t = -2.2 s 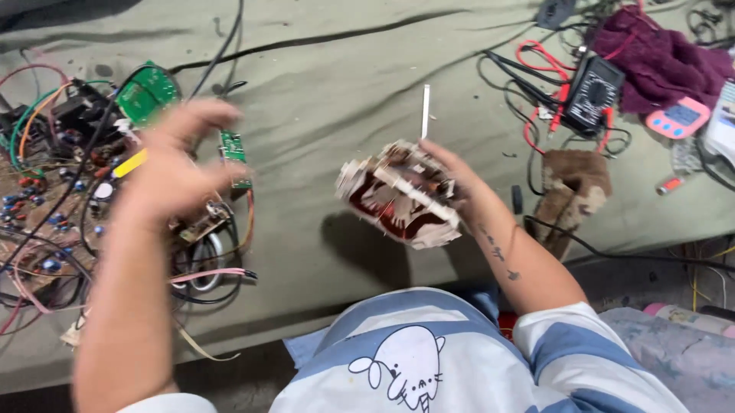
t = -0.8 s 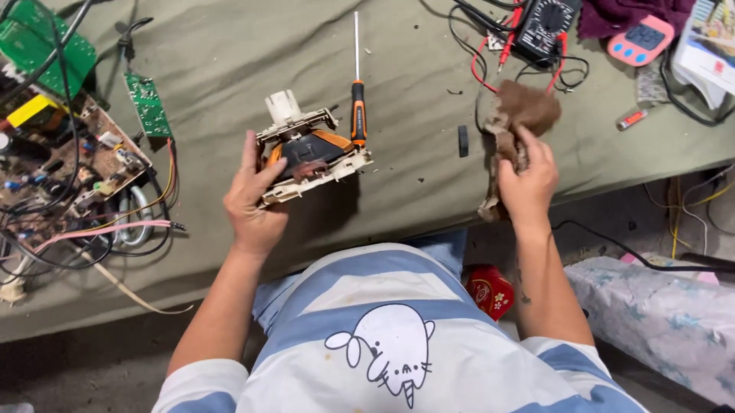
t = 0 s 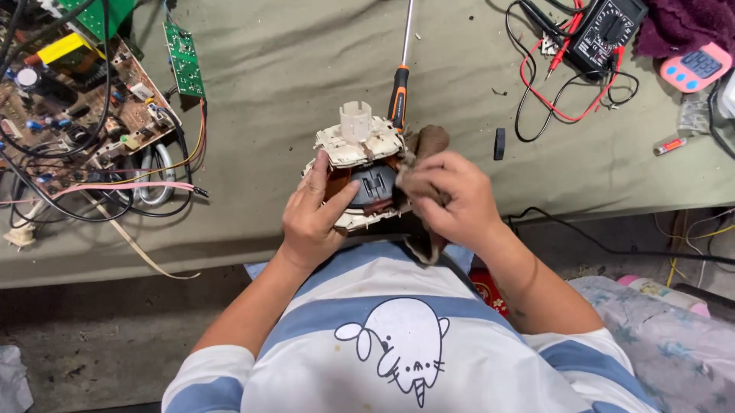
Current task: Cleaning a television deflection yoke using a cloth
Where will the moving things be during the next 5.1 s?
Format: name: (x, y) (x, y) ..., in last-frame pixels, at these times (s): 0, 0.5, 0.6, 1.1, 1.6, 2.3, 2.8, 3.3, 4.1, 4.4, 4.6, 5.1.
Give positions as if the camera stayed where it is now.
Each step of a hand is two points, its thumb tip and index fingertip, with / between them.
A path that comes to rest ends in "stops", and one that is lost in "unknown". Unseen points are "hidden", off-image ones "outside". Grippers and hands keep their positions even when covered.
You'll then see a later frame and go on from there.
white deflection yoke with copper coils: (362, 172) (357, 161) (357, 163) (353, 178) (344, 204) (317, 183) (329, 143) (332, 151) (318, 155) (315, 154) (314, 154) (313, 160)
brown cloth: (423, 184) (417, 156) (420, 161) (498, 119) (329, 158) (347, 140) (494, 103) (429, 136) (365, 150) (366, 144) (363, 151) (368, 162)
left hand: (353, 198)/(357, 186) (348, 191)/(355, 177) (347, 193)/(358, 181) (316, 196)/(336, 189) (317, 215)/(328, 206) (288, 190)/(286, 166) (294, 137)/(271, 113) (290, 122)/(283, 121) (341, 165)/(322, 128) stops
right hand: (411, 195)/(401, 185) (374, 191)/(374, 164) (381, 197)/(379, 174) (563, 99)/(542, 104) (335, 179)/(319, 160) (346, 157)/(348, 164) (540, 92)/(531, 72) (441, 123)/(446, 110) (378, 159)/(349, 119) (388, 187)/(360, 154) (385, 168)/(350, 134) (386, 179)/(357, 146)

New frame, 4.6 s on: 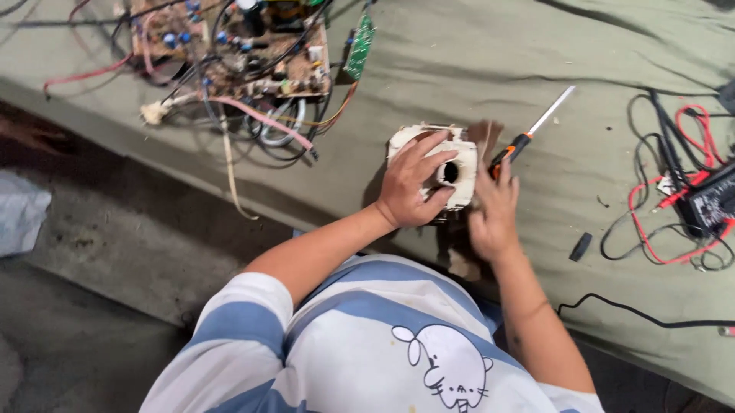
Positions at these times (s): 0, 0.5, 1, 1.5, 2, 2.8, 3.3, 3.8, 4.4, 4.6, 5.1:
brown cloth: (474, 189) (476, 199) (475, 200) (466, 202) (470, 191) (469, 213) (476, 204) (474, 198) (458, 208) (475, 186) (463, 208)
right hand: (475, 212)/(465, 169) (471, 223)/(464, 182) (462, 223)/(467, 188) (461, 205)/(472, 171) (464, 195)/(469, 158) (472, 219)/(469, 182) (485, 212)/(477, 196) (468, 200)/(467, 182) (470, 165)/(470, 161) (484, 151)/(487, 142) (468, 139)/(471, 133)

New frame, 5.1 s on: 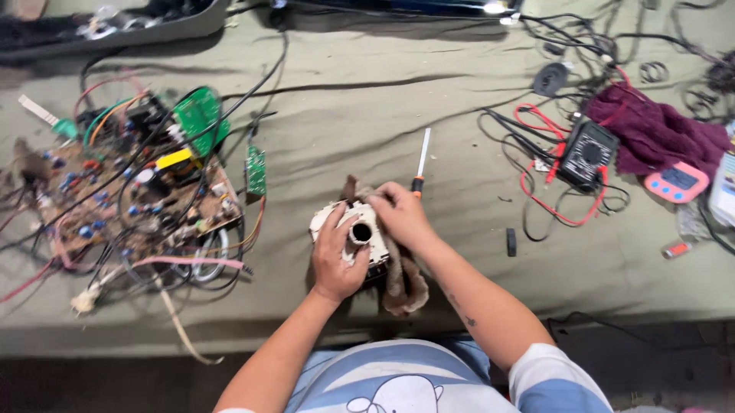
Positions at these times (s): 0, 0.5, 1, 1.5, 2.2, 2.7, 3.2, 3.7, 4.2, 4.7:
white deflection yoke with copper coils: (354, 239) (352, 241) (351, 235) (353, 241) (356, 246) (358, 244) (357, 245) (356, 244) (357, 243) (370, 243)
brown cloth: (396, 258) (399, 259) (401, 245) (389, 250) (398, 252) (403, 253) (399, 253) (399, 259) (397, 261) (450, 232)
right hand: (371, 202)/(372, 197) (373, 218)/(375, 209) (400, 190)/(404, 191) (371, 219)/(366, 195) (369, 218)/(363, 202) (374, 220)/(368, 204) (374, 219)/(369, 208) (373, 212)/(372, 207) (376, 206)/(379, 205) (464, 207)/(462, 206)

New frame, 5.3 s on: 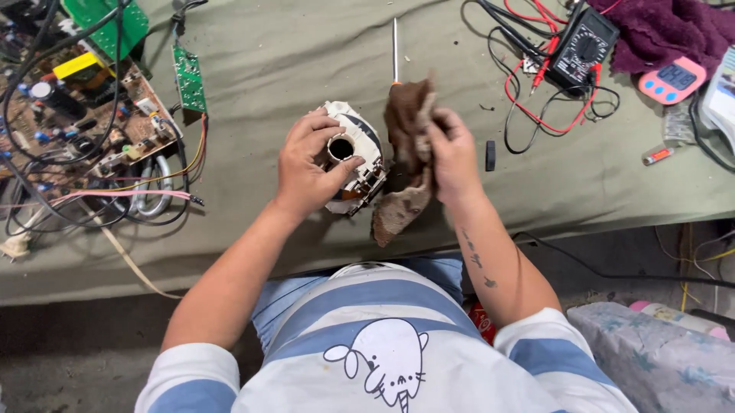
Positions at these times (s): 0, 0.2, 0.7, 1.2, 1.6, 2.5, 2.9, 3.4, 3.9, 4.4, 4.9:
brown cloth: (408, 155) (379, 187) (382, 180) (380, 179) (380, 181) (389, 177) (389, 192) (406, 197) (381, 194) (380, 189) (378, 184)
left hand: (362, 158)/(342, 132) (369, 156)/(345, 131) (365, 156)/(342, 129) (366, 156)/(344, 129) (363, 157)/(342, 131) (357, 160)/(340, 131) (354, 161)/(342, 129) (330, 160)/(343, 128) (334, 159)/(344, 131) stops
right hand: (422, 123)/(423, 116) (370, 144)/(372, 130) (364, 140)/(363, 130) (362, 135)/(362, 128) (360, 146)/(359, 131) (393, 132)/(390, 120) (396, 164)/(375, 159) (428, 162)/(429, 151) (363, 168)/(362, 149) (367, 164)/(361, 140) (368, 165)/(359, 140)

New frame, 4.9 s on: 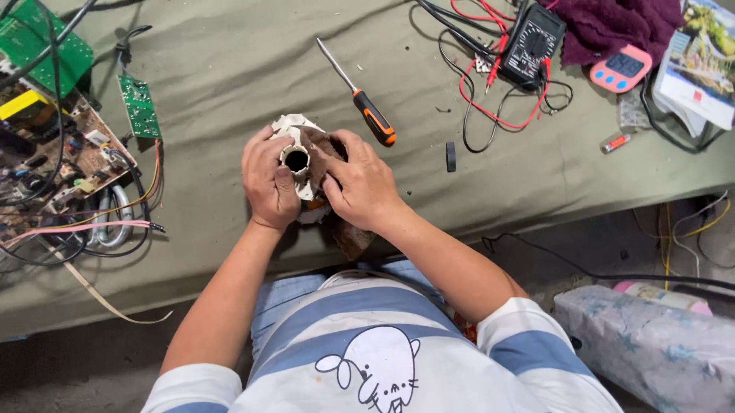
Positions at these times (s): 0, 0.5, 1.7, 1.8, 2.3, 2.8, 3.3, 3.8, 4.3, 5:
white deflection yoke with copper coils: (299, 166) (285, 172) (290, 174) (289, 174) (298, 173) (309, 174) (317, 171) (314, 153) (306, 145) (309, 143)
brown cloth: (336, 195) (333, 192) (348, 198) (347, 199) (374, 175) (388, 190) (392, 189) (377, 177) (365, 193) (363, 196)
left hand: (284, 172)/(294, 142) (280, 174)/(289, 145) (284, 174)/(293, 144) (283, 173)/(291, 142) (295, 173)/(289, 141) (291, 181)/(311, 161) (316, 166)/(304, 137) (334, 151)/(307, 122) (332, 155)/(302, 120) (326, 155)/(303, 123)
right hand: (324, 178)/(314, 153) (324, 177)/(318, 163) (324, 167)/(323, 134) (327, 154)/(325, 138) (382, 124)/(384, 121) (404, 142)/(402, 153) (411, 144)/(410, 150) (388, 122)/(393, 116) (348, 139)/(326, 130) (353, 152)/(328, 132)

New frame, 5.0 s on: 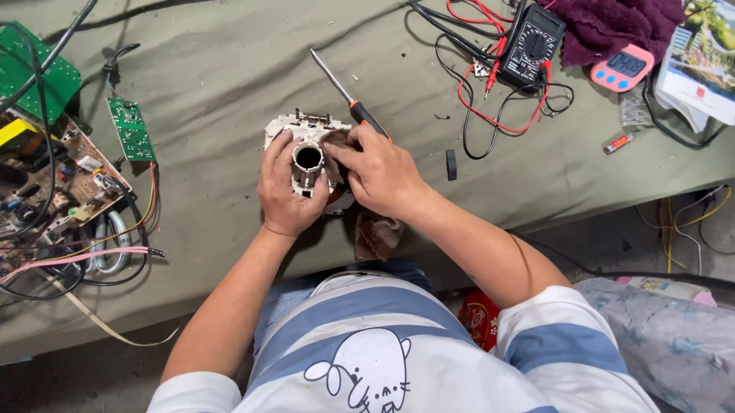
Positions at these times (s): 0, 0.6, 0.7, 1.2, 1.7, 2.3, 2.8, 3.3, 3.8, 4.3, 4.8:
left hand: (325, 173)/(301, 142) (323, 172)/(300, 142) (323, 171)/(300, 142) (321, 173)/(297, 143) (295, 188)/(273, 144) (317, 194)/(284, 152) (315, 189)/(284, 150) (311, 187)/(285, 149) (313, 187)/(284, 150) (310, 187)/(280, 151) (285, 205)/(253, 174)
right hand: (353, 169)/(327, 149) (349, 159)/(319, 142) (349, 160)/(316, 142) (356, 170)/(321, 153) (348, 168)/(329, 153) (344, 161)/(341, 153) (326, 174)/(329, 164) (322, 177)/(331, 158) (321, 178)/(330, 159) (329, 176)/(332, 153) (330, 173)/(337, 151)

